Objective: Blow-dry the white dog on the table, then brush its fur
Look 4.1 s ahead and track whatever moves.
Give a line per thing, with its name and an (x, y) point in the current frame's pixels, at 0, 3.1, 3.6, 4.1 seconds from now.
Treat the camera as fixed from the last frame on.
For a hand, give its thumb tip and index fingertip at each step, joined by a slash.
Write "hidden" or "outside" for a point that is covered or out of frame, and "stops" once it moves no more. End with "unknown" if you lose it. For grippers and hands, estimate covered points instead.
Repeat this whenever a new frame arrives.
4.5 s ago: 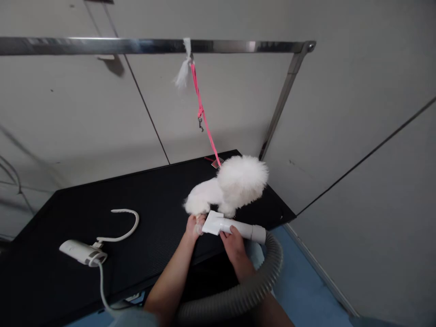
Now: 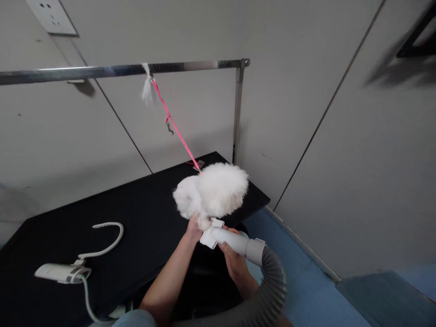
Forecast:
white blower nozzle with gray hose: (233, 241) (244, 258) (240, 250) (259, 232)
fluffy white dog: (208, 193) (230, 179) (224, 177) (200, 190)
left hand: (203, 208)/(205, 210) (237, 197)/(245, 205) (240, 196)/(238, 203) (231, 202)/(232, 199)
right hand: (222, 244)/(229, 232) (236, 241)/(240, 234) (229, 239)/(229, 225) (246, 229)/(252, 221)

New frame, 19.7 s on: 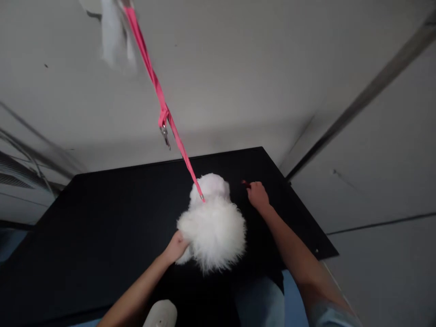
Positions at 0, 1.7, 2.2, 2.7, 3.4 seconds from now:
fluffy white dog: (212, 223) (214, 239) (219, 239) (217, 243) (221, 249)
red slicker brush: (247, 184) outside outside outside outside
left hand: (198, 234)/(197, 234) (202, 302)/(205, 291) (214, 319)/(214, 290) (211, 324)/(211, 294) outside/(199, 305)
right hand: (248, 188)/(248, 186) outside outside outside outside

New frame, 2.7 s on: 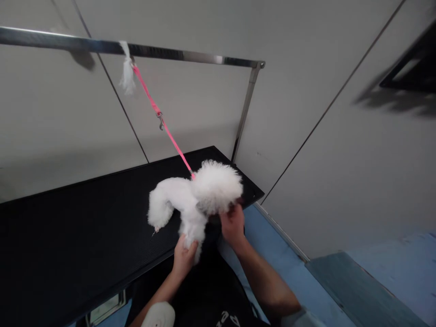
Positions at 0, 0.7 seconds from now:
red slicker brush: (215, 209) (194, 241)
left hand: (198, 238)/(195, 230) (194, 250)/(188, 239)
right hand: (214, 213)/(216, 209) (206, 220)/(207, 220)

